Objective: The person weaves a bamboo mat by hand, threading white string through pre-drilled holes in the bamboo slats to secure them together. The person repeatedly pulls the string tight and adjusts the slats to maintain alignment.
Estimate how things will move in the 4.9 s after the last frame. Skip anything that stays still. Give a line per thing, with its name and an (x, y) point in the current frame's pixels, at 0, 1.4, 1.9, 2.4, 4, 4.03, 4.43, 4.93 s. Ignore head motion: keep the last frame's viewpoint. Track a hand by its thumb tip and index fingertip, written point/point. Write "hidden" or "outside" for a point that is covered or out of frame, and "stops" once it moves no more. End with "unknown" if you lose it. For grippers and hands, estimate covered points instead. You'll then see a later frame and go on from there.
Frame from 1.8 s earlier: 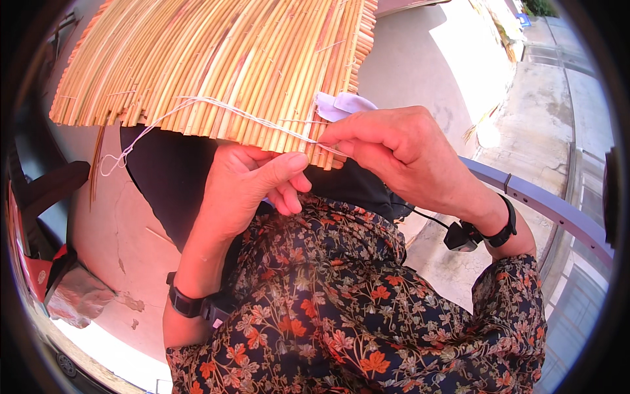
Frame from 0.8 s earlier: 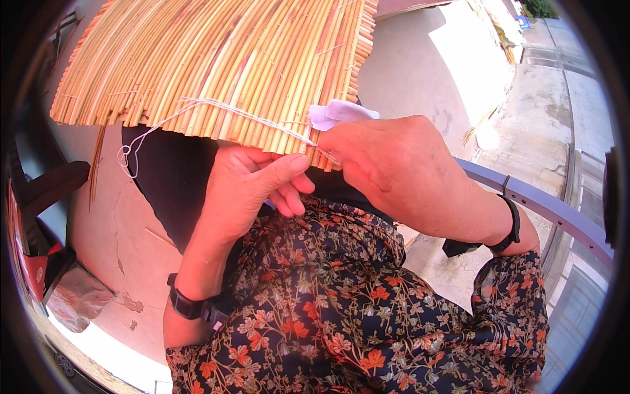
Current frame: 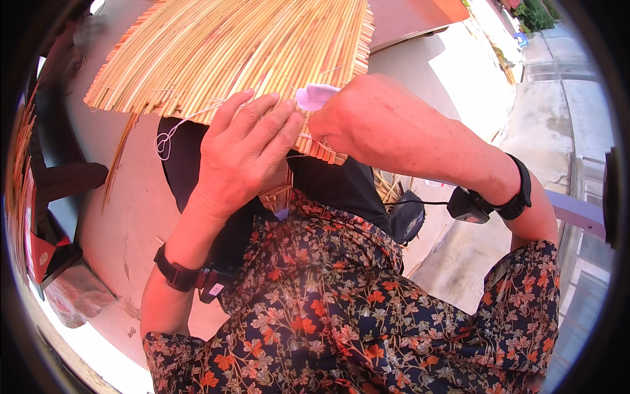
bamboo slat mat: (246, 59) hidden hidden hidden outside outside outside hidden
white string with needle: (202, 111) hidden hidden hidden (597, 212) (598, 209) (593, 213) (593, 174)

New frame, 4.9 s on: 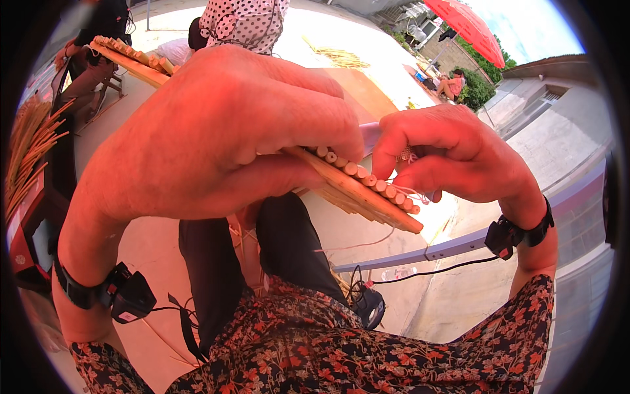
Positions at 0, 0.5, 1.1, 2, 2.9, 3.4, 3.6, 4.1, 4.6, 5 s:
bamboo slat mat: (313, 165) (320, 156) (327, 160) (342, 140) (283, 197) (281, 190) (291, 185) (297, 184) stops
white string with needle: (407, 190) (415, 173) (418, 161) (424, 154) (344, 274) (328, 242) (323, 247) (327, 243) (324, 247) (323, 247)
left hand: (303, 175)/(338, 151) (299, 152)/(337, 128) (316, 141)/(346, 119) (322, 128)/(357, 106) (317, 276)/(327, 265) (308, 242)/(323, 229) (314, 238)/(330, 222) (314, 238)/(331, 219) (310, 242)/(325, 220) (309, 242)/(324, 221)
right hand: (396, 184)/(392, 182) (404, 156)/(393, 157) (397, 149)/(396, 147) (391, 179)/(389, 91) (369, 226)/(353, 227) (347, 214)/(336, 213) (330, 250)/(323, 237) (324, 246)/(321, 227) stops

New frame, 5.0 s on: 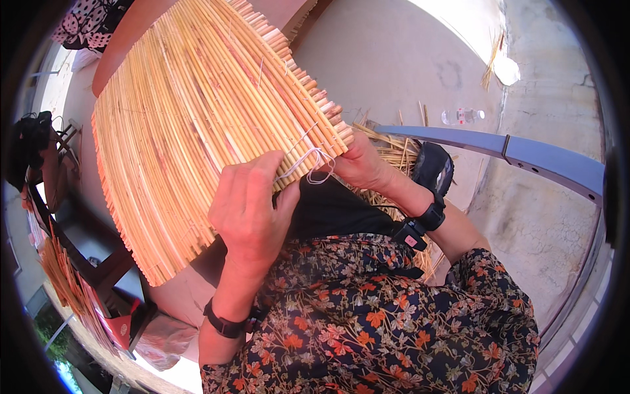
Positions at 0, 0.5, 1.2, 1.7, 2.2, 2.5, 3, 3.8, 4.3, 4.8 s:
bamboo slat mat: (202, 123) (208, 119) (216, 122) (216, 122) (211, 124) (209, 125) (209, 128) (92, 87) hidden hidden
white string with needle: (316, 163) (308, 154) (267, 131) (291, 139) (357, 166) (337, 146) (341, 151) (234, 160) (198, 368) (173, 359)
left hand: (283, 181)/(277, 154) (288, 185)/(280, 163) (181, 123)/(200, 104) (277, 181)/(246, 114) (291, 195)/(264, 123) (285, 182)/(292, 139) (285, 177)/(304, 144) (109, 203)/(42, 167) unknown
right hand: (312, 161)/(296, 142) (378, 124)/(374, 126) (401, 185)/(403, 189) (345, 145)/(345, 151) (380, 169)/(382, 172) (346, 149)/(343, 152) (353, 120)/(342, 115) (353, 125)/(347, 133) unknown

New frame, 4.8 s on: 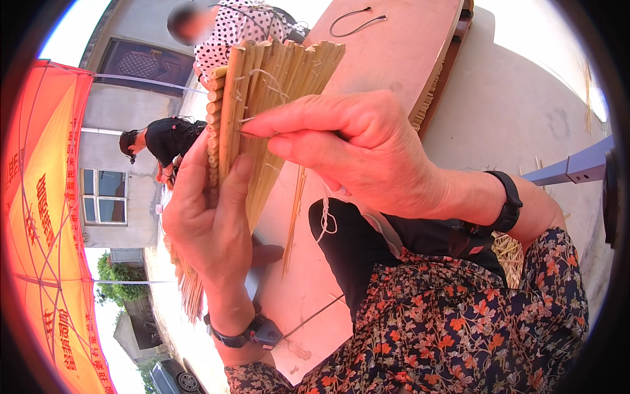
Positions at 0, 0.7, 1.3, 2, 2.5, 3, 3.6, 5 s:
bamboo slat mat: (261, 103) (261, 103) (295, 120) (352, 168) (359, 171) (362, 172) (361, 172) (359, 178)
white string with needle: (326, 215) (314, 215) (348, 236) (419, 255) (440, 249) (444, 256) (445, 250) (445, 244)
left hand: (240, 156)/(215, 124) (241, 157)/(215, 124) (287, 182)/(266, 144) (390, 226)/(395, 212) (395, 238)/(408, 218) (392, 241)/(406, 225) (394, 237)/(410, 221) (404, 240)/(421, 218)
right hand: (282, 142)/(252, 132) (278, 144)/(256, 138) (338, 170)/(313, 162) (426, 220)/(416, 207) (434, 228)/(428, 219) (436, 229)/(429, 223) (435, 219)/(428, 214) (435, 213)/(430, 215)

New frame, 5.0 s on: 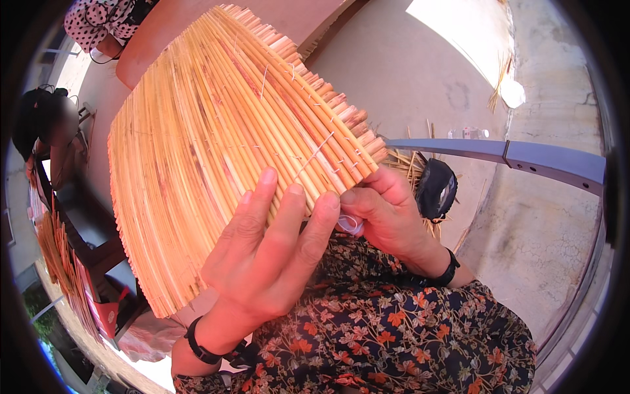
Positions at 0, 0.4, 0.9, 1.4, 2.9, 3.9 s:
bamboo slat mat: (224, 143) (219, 148) (211, 147) (200, 152) stops
white string with needle: (349, 224) (345, 202) (336, 189) (312, 187) (248, 118) (204, 187)
left hand: (299, 229)/(324, 200) (307, 221)/(327, 192) (291, 215)/(303, 198) (314, 180)/(304, 176) (270, 120)/(275, 132) (118, 198)/(135, 209)
right hand: (338, 189)/(329, 190) (352, 165)/(323, 155) (372, 146)/(373, 125) (331, 152)/(321, 140) unknown

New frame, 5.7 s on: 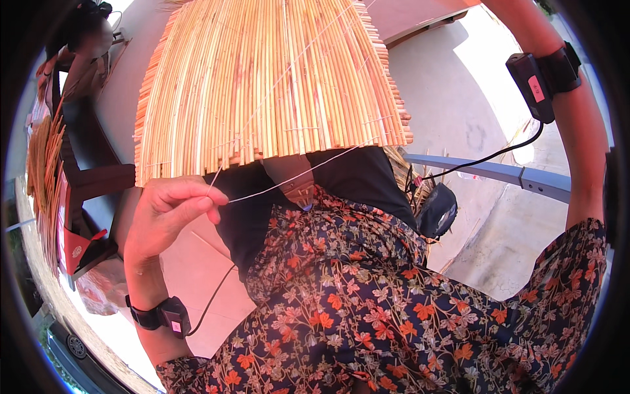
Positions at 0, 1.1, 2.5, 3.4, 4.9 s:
bamboo slat mat: (266, 84) (266, 84) (274, 90) (265, 81) (176, 322)
white string with needle: (246, 123) (291, 49) (324, 70) (309, 62) (358, 308)
left hand: (201, 192)/(214, 195) (165, 7)/outside (326, 150)/(352, 122) (326, 151)/(347, 125) (208, 379)/(206, 386)
right hand: outside outside (396, 145)/(382, 134) (381, 137)/(395, 138) outside/(252, 387)

